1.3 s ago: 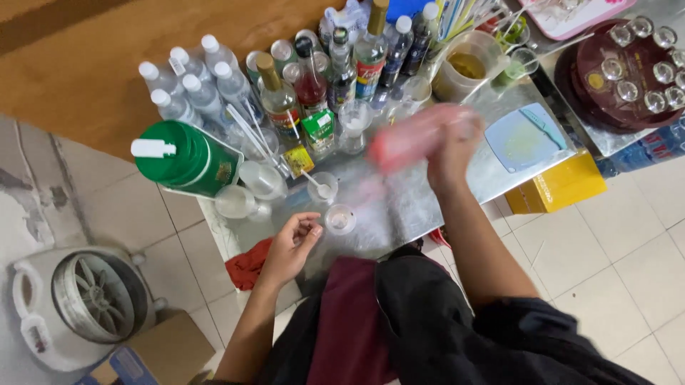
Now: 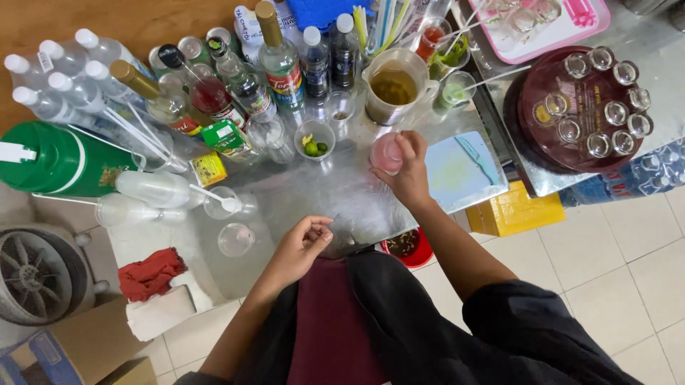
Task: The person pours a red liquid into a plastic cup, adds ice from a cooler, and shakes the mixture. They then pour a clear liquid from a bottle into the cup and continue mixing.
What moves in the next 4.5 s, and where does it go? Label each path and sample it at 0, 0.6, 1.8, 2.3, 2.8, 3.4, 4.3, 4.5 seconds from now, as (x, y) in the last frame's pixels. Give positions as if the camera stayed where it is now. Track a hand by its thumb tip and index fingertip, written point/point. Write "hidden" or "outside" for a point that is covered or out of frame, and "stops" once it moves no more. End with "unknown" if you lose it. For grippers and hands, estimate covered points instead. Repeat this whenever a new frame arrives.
clear Torani syrup bottle: (283, 72) (283, 72) (256, 45) (250, 210) (221, 287) (209, 309) (216, 299) (217, 298)
gold bottle cap: (264, 10) (264, 10) outside (177, 148) (198, 229) (239, 225) (262, 259) (262, 258)
left hand: (330, 235)/(329, 223) (275, 263)/(281, 249) (211, 271)/(209, 242) (267, 235)/(217, 181) (233, 319)/(206, 273) (207, 348)/(190, 304) (206, 337)/(192, 300) (207, 337)/(192, 300)
right hand: (370, 167)/(401, 134) (335, 70)/(340, 38) outside (143, 160)/(186, 157) (191, 248)/(191, 228) (238, 233)/(221, 224) (258, 267)/(245, 245) (257, 266)/(245, 244)

